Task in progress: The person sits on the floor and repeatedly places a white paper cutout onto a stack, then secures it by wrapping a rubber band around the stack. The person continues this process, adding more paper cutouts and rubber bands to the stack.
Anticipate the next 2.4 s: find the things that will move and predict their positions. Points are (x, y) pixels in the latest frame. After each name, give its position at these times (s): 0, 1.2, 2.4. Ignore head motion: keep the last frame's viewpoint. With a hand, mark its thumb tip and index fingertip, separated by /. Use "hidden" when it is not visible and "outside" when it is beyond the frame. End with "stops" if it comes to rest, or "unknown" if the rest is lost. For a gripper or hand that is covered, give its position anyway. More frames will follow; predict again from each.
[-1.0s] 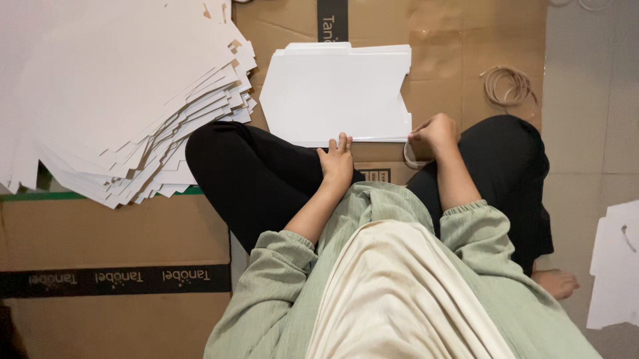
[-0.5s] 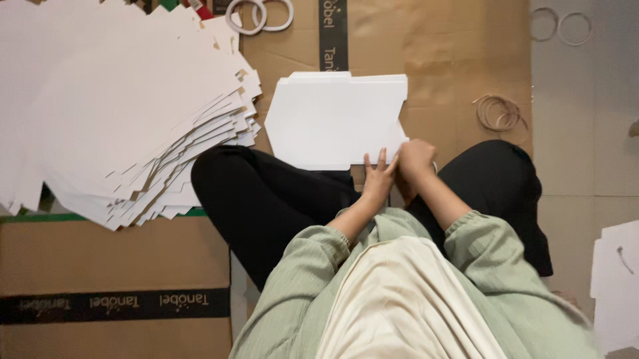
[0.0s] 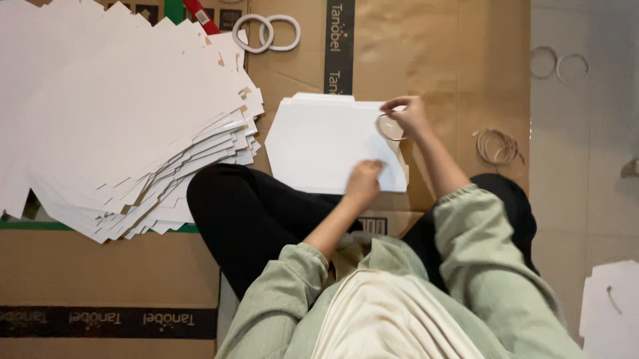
thin roll of double-sided tape: (391, 127) (421, 124) (443, 193)
left hand: (373, 177)/(384, 166) (359, 128)/(361, 113) (336, 197)/(340, 195)
right hand: (385, 113)/(382, 107) (412, 110)/(414, 105) (440, 175)/(440, 172)

